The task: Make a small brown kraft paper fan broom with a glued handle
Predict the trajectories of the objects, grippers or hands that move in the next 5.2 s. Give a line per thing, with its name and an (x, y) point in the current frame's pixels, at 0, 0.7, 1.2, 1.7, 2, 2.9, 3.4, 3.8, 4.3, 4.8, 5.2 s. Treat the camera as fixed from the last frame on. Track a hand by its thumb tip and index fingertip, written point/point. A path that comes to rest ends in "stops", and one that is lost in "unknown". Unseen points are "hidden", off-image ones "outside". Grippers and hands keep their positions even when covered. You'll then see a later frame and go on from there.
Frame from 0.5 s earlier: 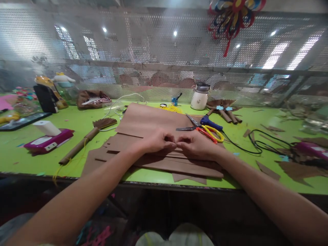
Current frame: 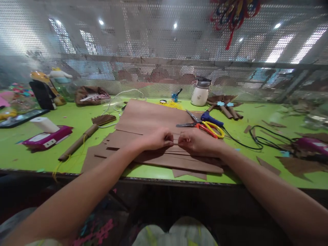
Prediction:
small folded brown kraft paper strip: (176, 142) (179, 144) (179, 144) (177, 139) (178, 139) (179, 136) (179, 137) (177, 134) (163, 119) (149, 103) (144, 99)
scissors with red and yellow handles: (203, 125) (203, 125) (203, 125) (203, 125) (203, 125) (203, 125) (203, 125) (203, 125) (197, 123) (202, 113) (184, 123)
left hand: (174, 144)/(172, 145) (172, 143)/(171, 146) (170, 147)/(170, 149) (178, 136)/(174, 148) (178, 139)/(174, 147) (183, 137)/(178, 141) (181, 138)/(176, 142) (179, 137)/(175, 136) (167, 118)/(163, 115) (151, 105)/(151, 104) (146, 101)/(144, 101)
right hand: (182, 143)/(181, 147) (188, 146)/(189, 147) (189, 146)/(191, 148) (186, 140)/(187, 139) (187, 138)/(185, 137) (181, 129)/(186, 134) (180, 130)/(185, 134) (190, 115)/(191, 124) (201, 127)/(199, 122) (198, 120)/(195, 109) (181, 134)/(176, 124)

